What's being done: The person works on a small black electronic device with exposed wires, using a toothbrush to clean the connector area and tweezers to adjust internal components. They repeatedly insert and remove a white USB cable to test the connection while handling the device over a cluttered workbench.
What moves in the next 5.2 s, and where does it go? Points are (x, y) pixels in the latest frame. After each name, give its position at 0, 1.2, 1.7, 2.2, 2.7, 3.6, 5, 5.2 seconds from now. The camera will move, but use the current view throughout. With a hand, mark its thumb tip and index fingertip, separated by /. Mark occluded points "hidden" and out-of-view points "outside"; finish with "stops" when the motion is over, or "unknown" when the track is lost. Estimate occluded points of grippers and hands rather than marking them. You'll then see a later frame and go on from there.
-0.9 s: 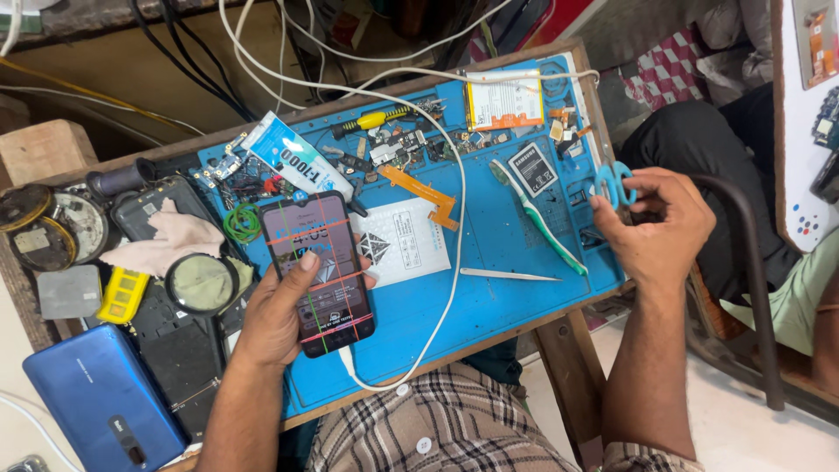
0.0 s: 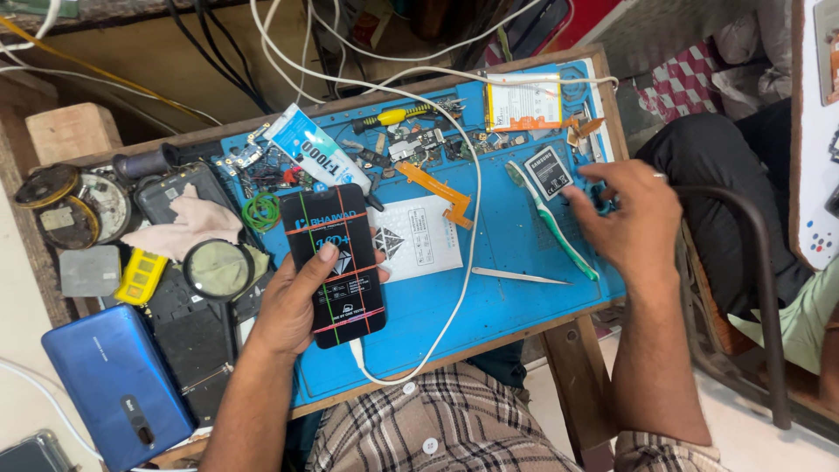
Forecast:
black smartphone wrapped in rubber bands: (334, 265) (334, 275) (334, 276) (334, 275) (333, 275) (334, 276) (352, 314) (360, 304)
black and silver phone battery: (547, 172) (517, 119) (540, 117) (538, 126) (523, 108) hidden (522, 141) (522, 141)
white and blue T-7000 glue tube: (319, 153) (319, 153) (319, 153) (319, 153) (319, 153) (319, 153) (409, 122) (476, 94)
left hand: (331, 245)/(361, 231) (333, 255)/(365, 248) (331, 255)/(363, 246) (333, 256)/(365, 251) (331, 256)/(363, 248) (329, 259)/(362, 249) (361, 348)/(395, 313) (373, 330)/(397, 303)
right hand: (568, 193)/(587, 171) (525, 147)/(528, 117) (550, 143)/(542, 99) (544, 157)/(542, 112) (493, 109)/(495, 91) (446, 142)/(449, 127) (377, 162)/(385, 128) (425, 122)/(450, 93)

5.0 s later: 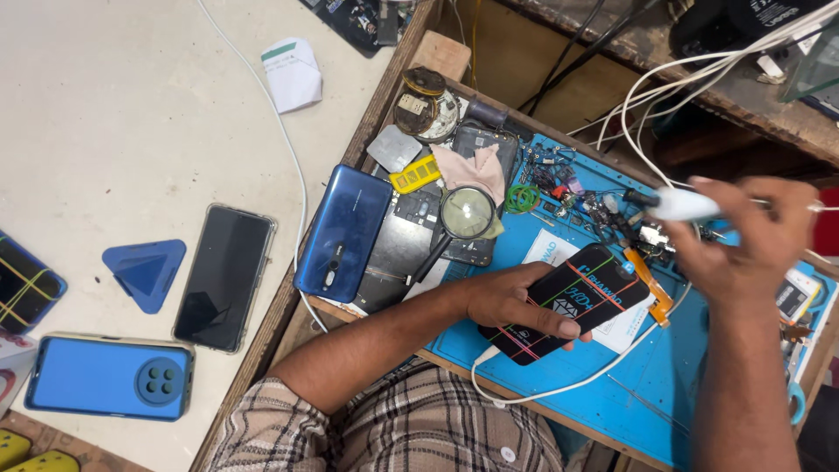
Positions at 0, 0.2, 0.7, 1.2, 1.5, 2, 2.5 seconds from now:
black smartphone wrapped in rubber bands: (564, 303) (564, 301) (559, 288) (558, 287) (558, 294) (562, 303) (562, 311)
white and blue T-7000 glue tube: (692, 205) (777, 227) (730, 245) (783, 263) (736, 240) (619, 209) (611, 245)
left hand: (573, 333)/(586, 329) (580, 328)/(580, 323) (584, 306)/(584, 299) (585, 308)/(585, 301) (584, 321)/(576, 312) (582, 344)/(566, 324) (568, 359)/(567, 341)
right hand: (665, 215)/(708, 199) (754, 219)/(779, 213) (672, 268)/(706, 224) (746, 262)/(708, 295) (714, 257)/(700, 242) (648, 230)/(648, 214) (635, 266)/(644, 236)

